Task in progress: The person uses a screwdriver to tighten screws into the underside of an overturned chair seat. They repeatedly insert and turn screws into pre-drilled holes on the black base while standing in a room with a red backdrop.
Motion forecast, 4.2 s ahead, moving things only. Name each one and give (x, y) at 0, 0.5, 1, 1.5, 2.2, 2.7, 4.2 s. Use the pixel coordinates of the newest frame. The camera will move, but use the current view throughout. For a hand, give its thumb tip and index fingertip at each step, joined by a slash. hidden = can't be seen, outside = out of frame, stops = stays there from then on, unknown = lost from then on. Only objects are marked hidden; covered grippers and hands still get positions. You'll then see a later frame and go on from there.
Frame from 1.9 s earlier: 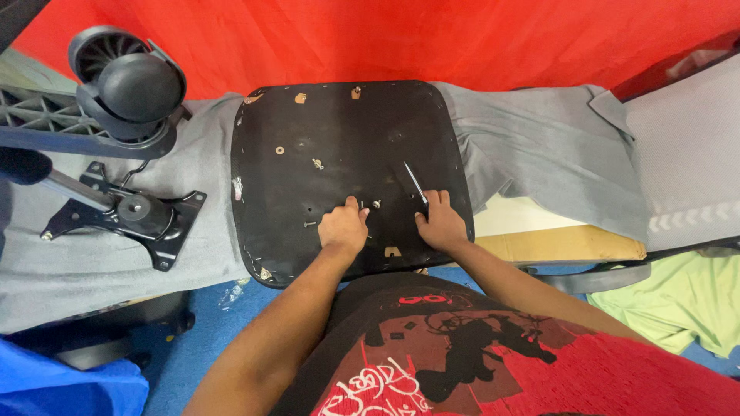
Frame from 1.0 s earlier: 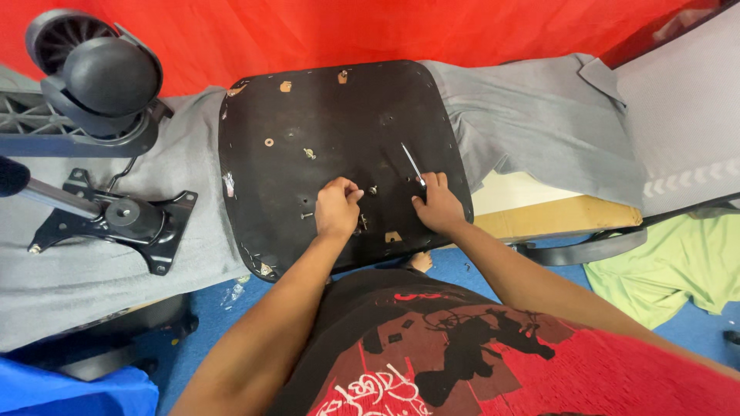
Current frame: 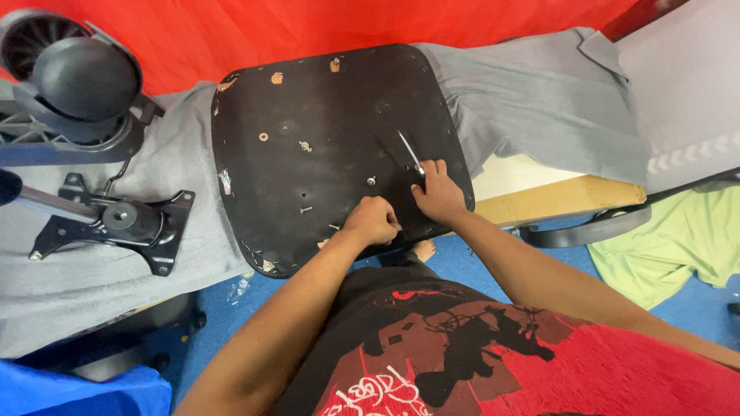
black-handled screwdriver: (421, 170) (419, 174) (420, 173) (418, 173) (415, 192) (412, 189) (412, 172)
right hand: (414, 188)/(420, 167) (414, 190)/(420, 170) (414, 190)/(421, 168) (413, 191)/(418, 169) (411, 197)/(418, 179) (429, 171)/(404, 177) (395, 167)/(387, 177)

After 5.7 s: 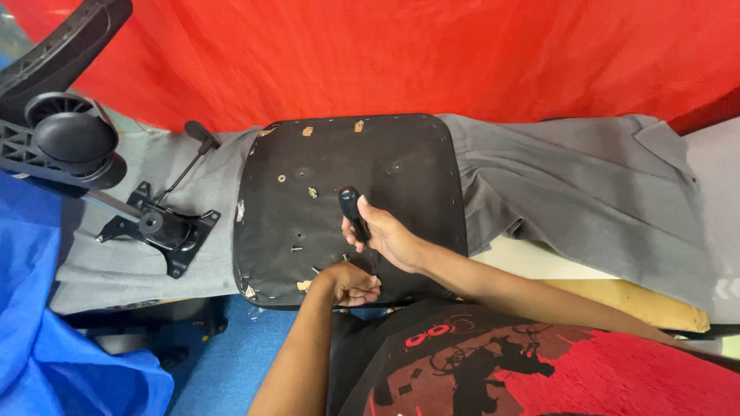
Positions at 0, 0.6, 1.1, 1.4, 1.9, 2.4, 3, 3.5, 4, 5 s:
black-handled screwdriver: (361, 230) (370, 223) (377, 219) (379, 216) (380, 215) (378, 231) (363, 246) (346, 243) (362, 252) (360, 248)
small metal screw: hidden (375, 288) (383, 278) (382, 279) (380, 279) (379, 276) (370, 282) (357, 283) (360, 286) (364, 279)
left hand: (377, 280)/(378, 285) (386, 282)/(392, 283) (385, 270)/(391, 278) (383, 271)/(389, 278) (378, 272)/(386, 278) (376, 274)/(383, 275) (369, 279)/(378, 280) (356, 276)/(365, 282) (358, 278)/(368, 286) (362, 272)/(369, 278)
right hand: (365, 199)/(346, 229) (343, 213)/(366, 233) (351, 208)/(377, 230) (352, 206)/(380, 226) (354, 206)/(380, 225) (352, 228)/(372, 247) (335, 244)/(351, 266) (320, 232)/(338, 258) (350, 227)/(358, 251) (341, 236)/(355, 255)

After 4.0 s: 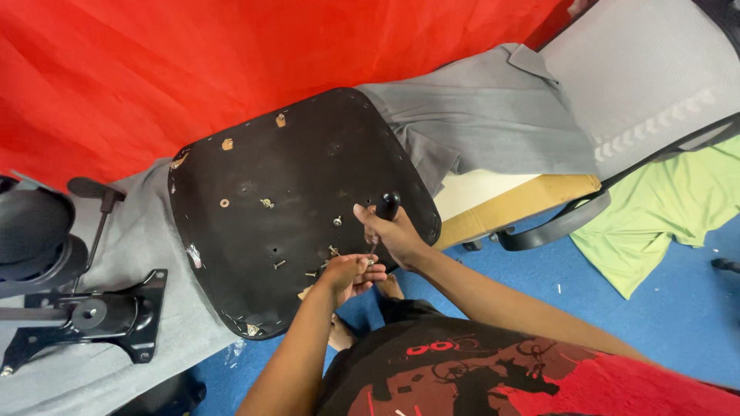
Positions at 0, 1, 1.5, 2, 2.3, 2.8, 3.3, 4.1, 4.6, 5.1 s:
black-handled screwdriver: (382, 224) (377, 222) (373, 230) (372, 237) (377, 228) (372, 232) (364, 235) (381, 224) stops
left hand: (365, 257)/(376, 258) (368, 248)/(374, 251) (365, 255)/(373, 254) (366, 245)/(375, 257) (368, 256)/(375, 256) (368, 250)/(378, 258) (367, 255)/(373, 257) (364, 244)/(375, 255) (352, 240)/(375, 253) (366, 251)/(375, 251)
right hand: (358, 207)/(376, 226) (355, 219)/(375, 231) (342, 232)/(372, 248) (346, 233)/(355, 249) (352, 224)/(370, 239) (347, 232)/(366, 248) (342, 233)/(359, 247) (359, 202)/(371, 231) (361, 204)/(375, 235) (372, 208)/(378, 222)

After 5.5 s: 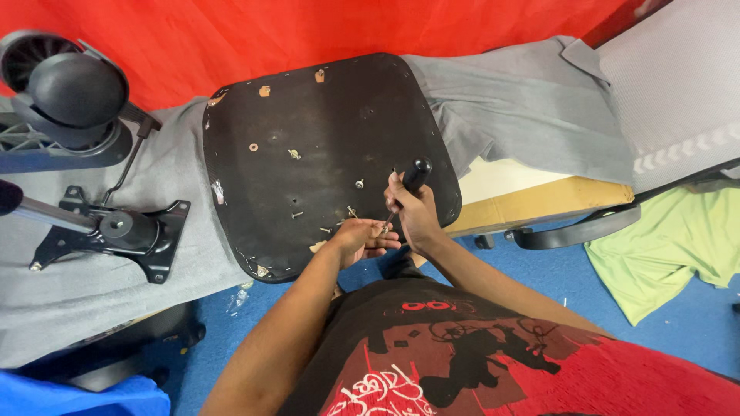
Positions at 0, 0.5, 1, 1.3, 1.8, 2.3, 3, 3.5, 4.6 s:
black-handled screwdriver: (404, 194) (407, 195) (409, 198) (406, 200) (404, 200) (406, 197) (386, 209) (393, 194) (417, 211)
right hand: (393, 175)/(397, 193) (396, 177)/(401, 195) (397, 183)/(401, 204) (392, 190)/(395, 203) (392, 204)/(382, 207) (385, 184)/(391, 215) (359, 204)/(370, 227) (371, 181)/(381, 210) (392, 207)/(405, 227)

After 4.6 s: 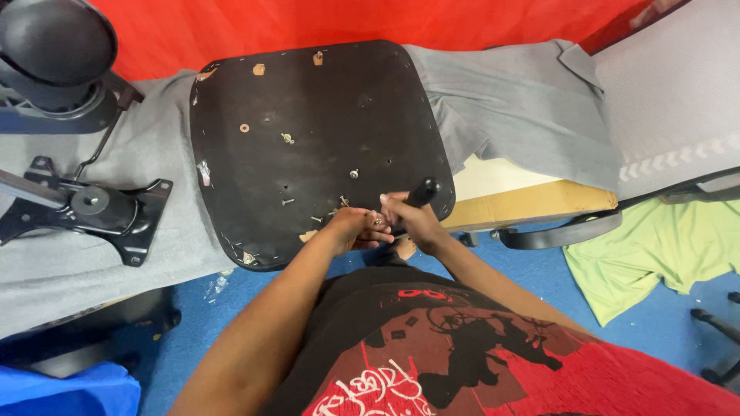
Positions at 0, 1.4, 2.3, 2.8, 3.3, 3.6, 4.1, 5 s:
black-handled screwdriver: (410, 203) (393, 208) (389, 208) (372, 223) (396, 189) (397, 199) (402, 186) (399, 189)
left hand: (378, 216)/(385, 222) (378, 210)/(384, 220) (372, 213)/(378, 221) (368, 208)/(372, 210) (374, 217)/(382, 222) stops
right hand: (385, 198)/(397, 219) (364, 202)/(375, 223) (370, 212)/(371, 212) (357, 206)/(348, 206) (377, 175)/(379, 205) (383, 179)/(379, 204) (385, 176)/(382, 194) (379, 182)/(378, 200)

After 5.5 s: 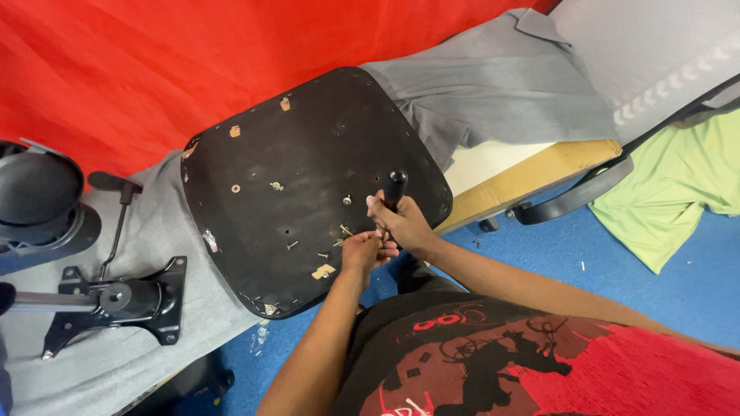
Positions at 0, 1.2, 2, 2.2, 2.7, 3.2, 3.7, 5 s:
right hand: (371, 198)/(376, 217) (365, 211)/(380, 224) (366, 211)/(367, 218) (371, 207)/(368, 215) (377, 197)/(375, 203) (385, 199)/(380, 198) (392, 195)/(387, 197) (392, 193)/(381, 193)

